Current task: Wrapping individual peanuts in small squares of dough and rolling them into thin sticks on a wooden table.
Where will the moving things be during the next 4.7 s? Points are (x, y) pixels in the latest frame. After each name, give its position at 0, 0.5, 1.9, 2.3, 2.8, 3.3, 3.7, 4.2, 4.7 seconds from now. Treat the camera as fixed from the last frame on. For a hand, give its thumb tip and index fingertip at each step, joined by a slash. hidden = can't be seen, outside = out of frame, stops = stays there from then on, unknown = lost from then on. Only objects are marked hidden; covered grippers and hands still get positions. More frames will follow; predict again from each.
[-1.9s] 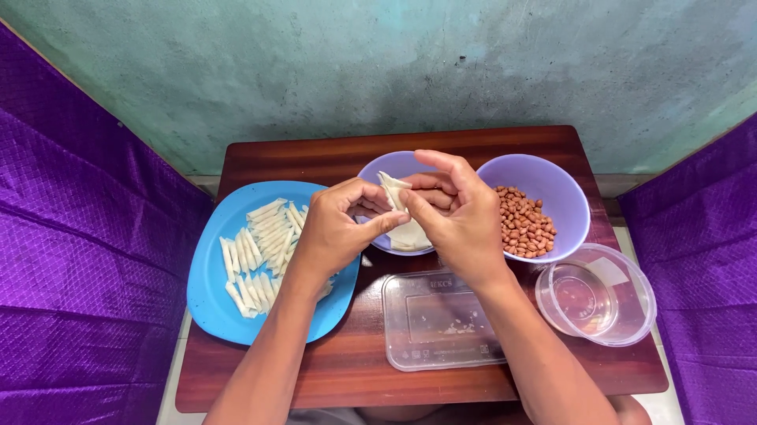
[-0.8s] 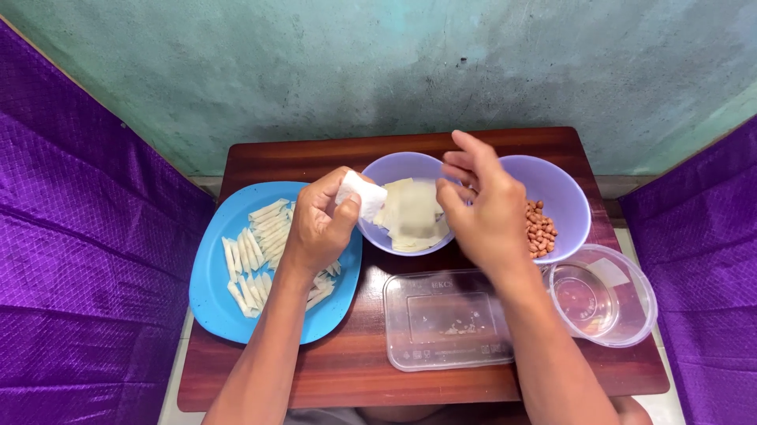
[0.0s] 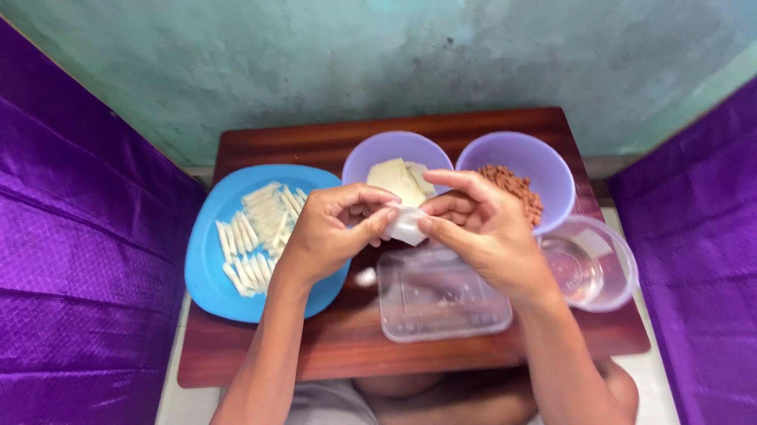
small white dough wrapper: (407, 224) (446, 287) (446, 287) (446, 287) (446, 287) (446, 287) (446, 287) (447, 280) (436, 277)
left hand: (389, 214)/(396, 203) (428, 290)/(431, 268) (441, 278)/(446, 270) (471, 221)/(475, 218) (473, 224)/(481, 224) (474, 224)/(485, 224) (475, 223)/(485, 223) (441, 304)/(445, 297) (434, 301)/(436, 296)
right hand: (426, 226)/(428, 173) (468, 276)/(464, 251) (501, 272)/(497, 275) (486, 215)/(474, 181) (527, 170)/(509, 169) (532, 182)/(520, 184) (519, 182)/(509, 182) (469, 296)/(469, 302) (445, 299)/(442, 297)

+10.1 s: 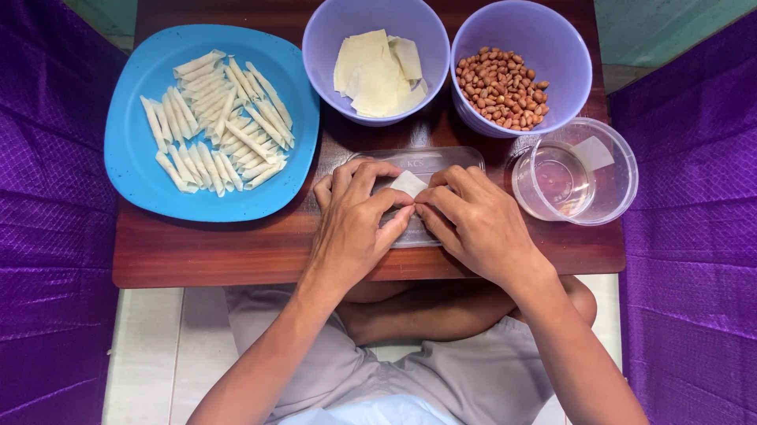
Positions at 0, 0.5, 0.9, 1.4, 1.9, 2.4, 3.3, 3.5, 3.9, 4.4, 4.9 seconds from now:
small white dough wrapper: (408, 185) (407, 185) (405, 191) (402, 195) (399, 197) (394, 196) (392, 192) (391, 193) (388, 187) (396, 189) (408, 217)
left hand: (415, 211)/(409, 208) (414, 209)/(408, 206) (412, 212)/(406, 201) (410, 210)/(404, 203) (405, 210)/(396, 198) (403, 210)/(396, 197) (400, 202)/(394, 193) (400, 202)/(396, 193) (397, 199)/(393, 180) (406, 214)/(408, 203) (429, 224)/(437, 216)
right hand: (423, 203)/(425, 201) (419, 204)/(424, 199) (419, 205)/(422, 200) (419, 206)/(419, 200) (417, 206)/(424, 207) (416, 203)/(420, 201) (408, 194)/(410, 190) (409, 194)/(407, 190) (404, 191)/(402, 185) (415, 193)/(410, 189) (438, 224)/(423, 217)

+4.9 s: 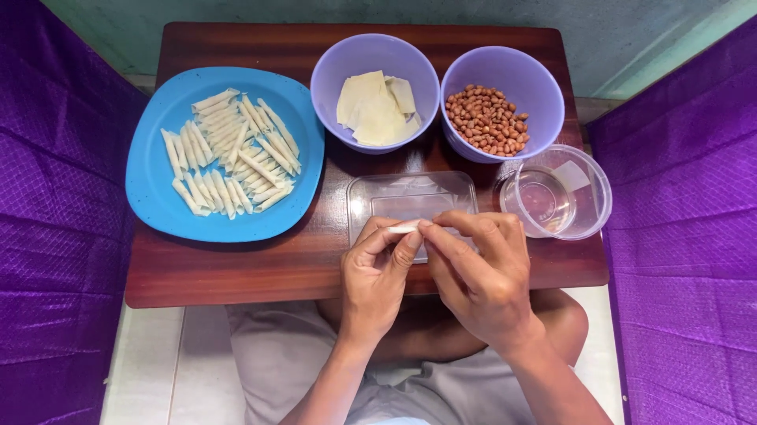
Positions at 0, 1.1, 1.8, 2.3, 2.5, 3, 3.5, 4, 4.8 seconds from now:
small white dough wrapper: (403, 228) (515, 227) (511, 227) (512, 229) (514, 230) (478, 241) (322, 217) (274, 197) (252, 152)
left hand: (422, 233)/(429, 228) (524, 232)/(525, 234) (520, 234)/(519, 238) (520, 236)/(520, 241) (523, 237)/(522, 240) (490, 246)/(485, 248) (336, 227)/(328, 237) (282, 201)/(290, 216) (256, 223)/(277, 244)
right hand: (430, 233)/(416, 226) (584, 183)/(561, 210) (598, 237)/(558, 233) (563, 250)/(532, 232) (583, 248)/(549, 235) (534, 247)/(509, 227) (368, 217)/(334, 209) (281, 217)/(266, 182) (262, 163)/(250, 121)

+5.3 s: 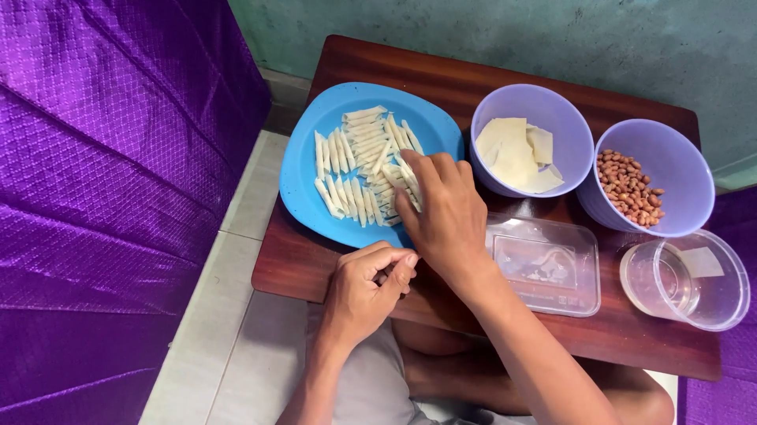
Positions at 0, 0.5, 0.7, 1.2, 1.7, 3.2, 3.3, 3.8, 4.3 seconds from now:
small white dough square: hidden hidden hidden hidden hidden (613, 227) (611, 257) (597, 313) (563, 278)
left hand: (414, 258)/(423, 266) (449, 287)/(458, 280) (523, 314)/(534, 304) (578, 255)/(599, 235) (506, 170)/(510, 169) (596, 231)/(617, 213) (601, 267)/(628, 249) (582, 312)/(602, 290) (537, 258)/(548, 248)
right hand: (402, 192)/(404, 158) (584, 287)/(584, 292) (625, 309)/(612, 293) (616, 340)/(607, 310) (599, 336)/(590, 307) (601, 334)/(589, 310) (603, 319)/(601, 301) (587, 308)/(637, 285) (605, 284)/(640, 251)

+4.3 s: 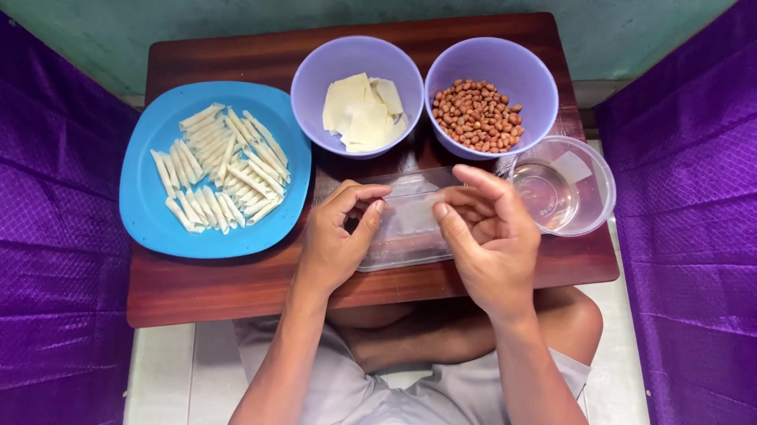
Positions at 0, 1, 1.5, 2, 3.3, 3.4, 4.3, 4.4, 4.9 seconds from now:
left hand: (382, 204)/(392, 190) (382, 203)/(392, 191) (385, 202)/(395, 192) (389, 203)/(397, 195) (442, 150)/(450, 148) stops
right hand: (442, 209)/(461, 165) (414, 227)/(409, 199) (410, 228)/(412, 195) (423, 219)/(430, 221) (502, 87)/(501, 89) (500, 92)/(501, 79) (500, 131)/(496, 129) (492, 134)/(492, 127) (486, 132)/(491, 122)

